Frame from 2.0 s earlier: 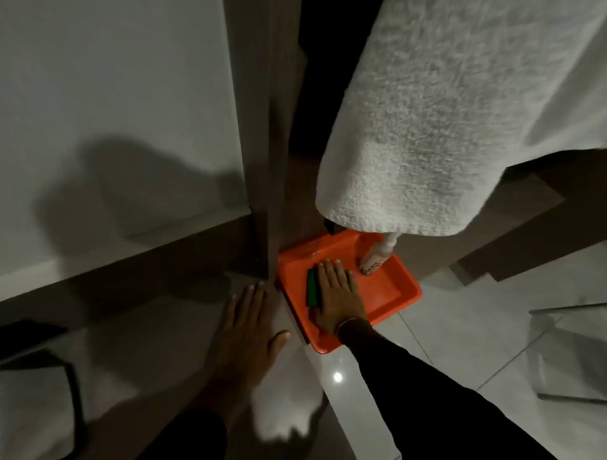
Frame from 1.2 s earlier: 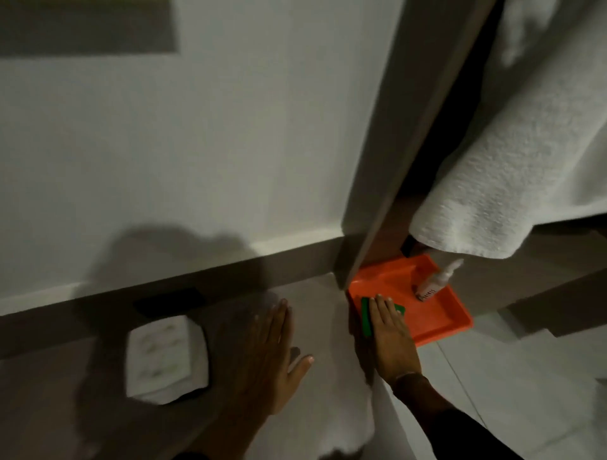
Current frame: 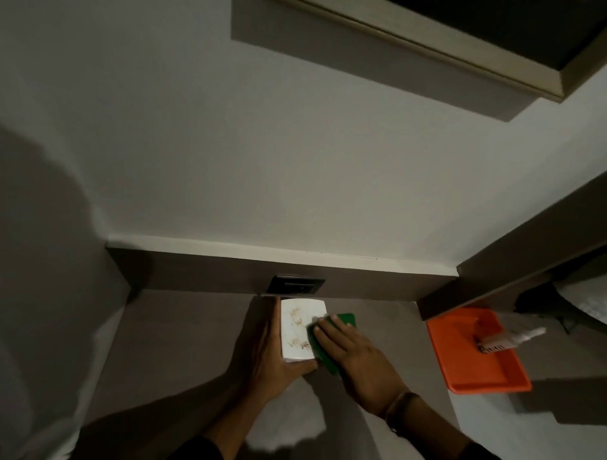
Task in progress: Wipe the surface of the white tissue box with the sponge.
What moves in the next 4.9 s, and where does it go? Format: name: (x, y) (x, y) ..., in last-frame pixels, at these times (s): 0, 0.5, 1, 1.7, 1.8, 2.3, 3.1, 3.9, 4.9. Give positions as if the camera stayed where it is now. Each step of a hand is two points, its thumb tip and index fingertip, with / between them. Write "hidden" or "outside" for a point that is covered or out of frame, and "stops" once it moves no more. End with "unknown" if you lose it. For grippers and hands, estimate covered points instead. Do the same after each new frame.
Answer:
green sponge: (332, 340) (325, 350) (319, 354) (330, 356) (340, 334) (317, 351) (337, 342) (325, 307) (354, 312)
left hand: (320, 362)/(283, 302) (311, 341)/(283, 295) (303, 345)/(278, 313) (309, 365)/(283, 307) (325, 370)/(295, 312) (303, 357)/(279, 305) (310, 368)/(283, 308) (323, 363)/(279, 298) (320, 322)/(299, 285)
right hand: (337, 358)/(318, 323) (336, 365)/(312, 333) (327, 376)/(297, 349) (344, 368)/(317, 336) (350, 347)/(330, 312) (327, 371)/(301, 337) (346, 350)/(322, 318) (328, 317)/(311, 288) (361, 332)/(357, 299)

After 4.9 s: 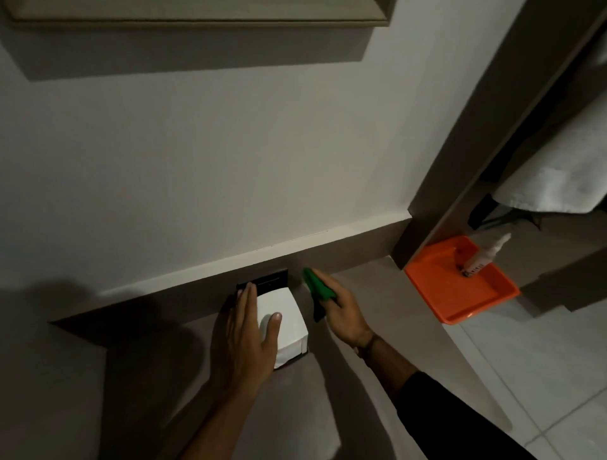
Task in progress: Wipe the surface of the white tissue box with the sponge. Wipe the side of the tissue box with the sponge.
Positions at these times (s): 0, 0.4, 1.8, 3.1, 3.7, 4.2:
green sponge: (318, 289) (352, 341) (311, 351) (323, 332) (325, 357) (326, 322)
left hand: (282, 311)/(256, 284) (302, 304)/(292, 281) (306, 310)/(316, 291) stops
right hand: (331, 304)/(316, 276) (356, 355)/(361, 323) (309, 364)/(320, 334) (329, 329)/(327, 327) (334, 351)/(330, 346) (323, 328)/(328, 306)

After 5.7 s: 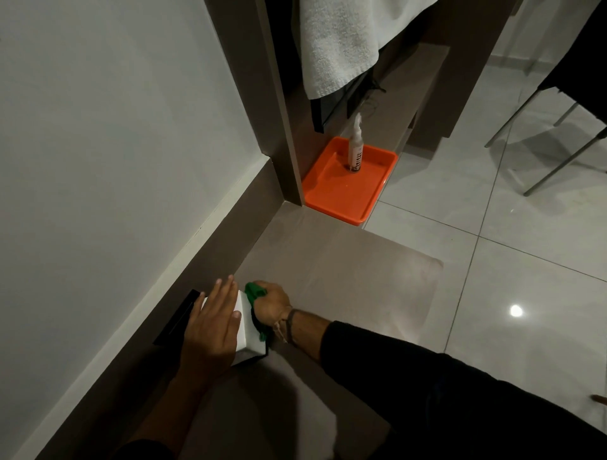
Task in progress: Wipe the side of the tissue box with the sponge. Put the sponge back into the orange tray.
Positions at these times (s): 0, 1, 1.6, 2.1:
green sponge: (256, 304) (265, 299) (341, 185) (340, 186)
left hand: (236, 317)/(230, 294) (223, 309)/(204, 292) (320, 233)/(302, 227) (319, 243)/(299, 231)
right hand: (253, 298)/(247, 292) (275, 303)/(250, 287) (337, 195)/(330, 180) (335, 201)/(326, 185)

